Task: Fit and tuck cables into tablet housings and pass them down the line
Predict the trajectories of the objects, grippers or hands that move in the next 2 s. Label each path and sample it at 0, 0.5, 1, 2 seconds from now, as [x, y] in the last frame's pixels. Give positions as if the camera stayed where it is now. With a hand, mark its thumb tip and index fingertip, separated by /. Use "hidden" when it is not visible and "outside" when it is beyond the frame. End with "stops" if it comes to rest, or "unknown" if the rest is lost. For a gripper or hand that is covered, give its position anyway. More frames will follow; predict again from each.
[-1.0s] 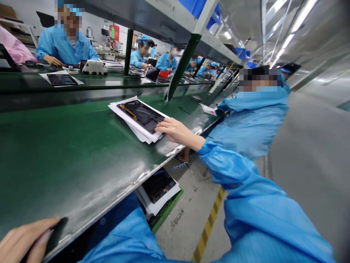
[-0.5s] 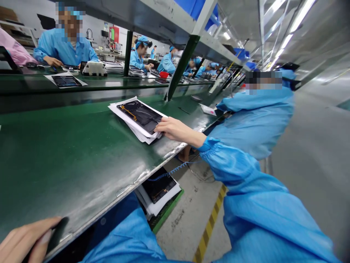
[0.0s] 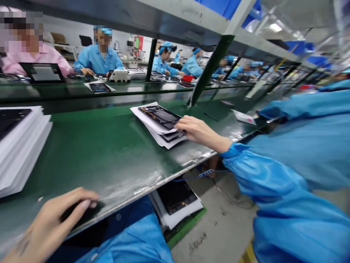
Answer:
left hand: [98, 198]/[102, 194] [138, 124]/[140, 128] [140, 128]/[141, 134] [151, 116]/[152, 120]
right hand: [184, 129]/[174, 132] [170, 136]/[164, 139] [172, 137]/[164, 141] [172, 131]/[165, 135]

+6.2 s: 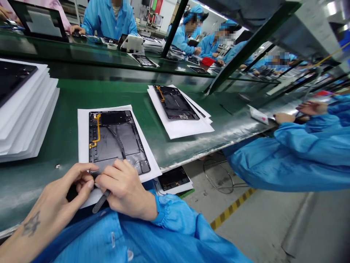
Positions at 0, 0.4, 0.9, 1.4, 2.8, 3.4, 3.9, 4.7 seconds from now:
black tweezers: [102, 199] [103, 198] [110, 190] [109, 192] [100, 197] [111, 189] [107, 191] [104, 205]
left hand: [92, 178]/[93, 170] [92, 179]/[94, 167] [87, 175]/[88, 176] [92, 174]/[92, 177] [92, 178]/[91, 171] [89, 174]/[90, 175] [93, 173]/[92, 176] [79, 183]/[85, 178]
right hand: [105, 181]/[101, 186] [103, 180]/[101, 184] [100, 176]/[99, 182] [100, 176]/[98, 182] [103, 180]/[101, 183] [100, 174]/[100, 180] [105, 174]/[99, 181] [101, 183]/[93, 179]

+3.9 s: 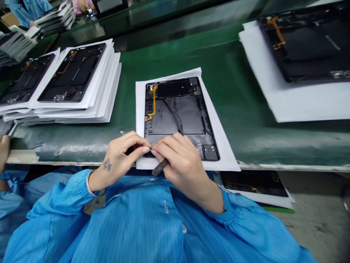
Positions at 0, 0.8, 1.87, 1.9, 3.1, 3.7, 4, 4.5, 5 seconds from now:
black tweezers: [161, 166] [157, 177] [217, 163] [206, 163] hidden hidden hidden [202, 168] hidden
left hand: [148, 146]/[148, 148] [137, 151]/[141, 148] [139, 152]/[146, 139] [141, 153]/[147, 137] [148, 159]/[152, 137] [148, 158]/[152, 137] [148, 158]/[152, 136] [139, 154]/[147, 141] [142, 155]/[151, 141]
right hand: [160, 149]/[154, 154] [156, 157]/[148, 151] [187, 149]/[161, 138] [185, 152]/[159, 139] [169, 152]/[151, 149] [156, 158]/[153, 152] [156, 154]/[154, 154] [185, 158]/[163, 144] [167, 152]/[146, 147]

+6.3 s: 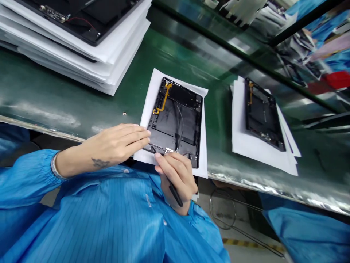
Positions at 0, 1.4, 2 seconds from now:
black tweezers: [171, 186] [183, 158] [199, 168]
left hand: [136, 144]/[149, 141] [139, 145]/[150, 143] [157, 149]/[159, 145]
right hand: [156, 165]/[155, 155] [160, 147]/[153, 150] [179, 157]/[172, 156]

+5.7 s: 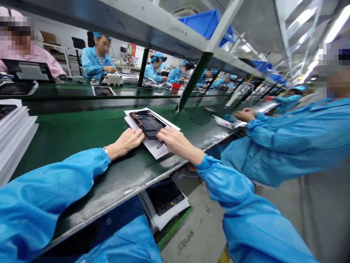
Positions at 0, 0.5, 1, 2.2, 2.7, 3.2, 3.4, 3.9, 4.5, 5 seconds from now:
black tablet housing on white paper sheet: [149, 123] [154, 132] [151, 129] [87, 172] [90, 170] stops
black tweezers: [160, 145] [163, 159] [159, 158] [103, 232] [96, 246] [104, 234] [104, 222] [71, 236] [76, 227] [75, 238]
left hand: [137, 138]/[141, 137] [136, 136]/[136, 138] [150, 124]/[145, 129] [46, 249]/[60, 241] unknown
right hand: [167, 138]/[159, 140] [163, 153]/[160, 153] [161, 148]/[153, 150] [74, 231]/[69, 223] [76, 232]/[70, 222] [76, 232]/[77, 216] [84, 219]/[75, 211] [68, 214]/[61, 222] [73, 209]/[62, 224] [73, 211]/[60, 218]

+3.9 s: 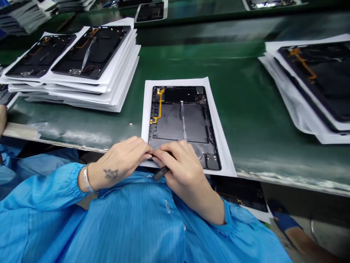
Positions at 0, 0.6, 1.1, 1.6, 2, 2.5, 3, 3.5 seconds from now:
left hand: [149, 155]/[150, 157] [150, 153]/[151, 153] [146, 149]/[148, 151] [142, 152]/[148, 149] [137, 160]/[151, 152] [149, 161]/[156, 138] stops
right hand: [160, 154]/[154, 156] [164, 153]/[154, 159] [166, 155]/[153, 153] [163, 158]/[150, 154] [155, 166]/[152, 153] [172, 154]/[157, 148] [166, 157]/[151, 153] [155, 159]/[154, 156]

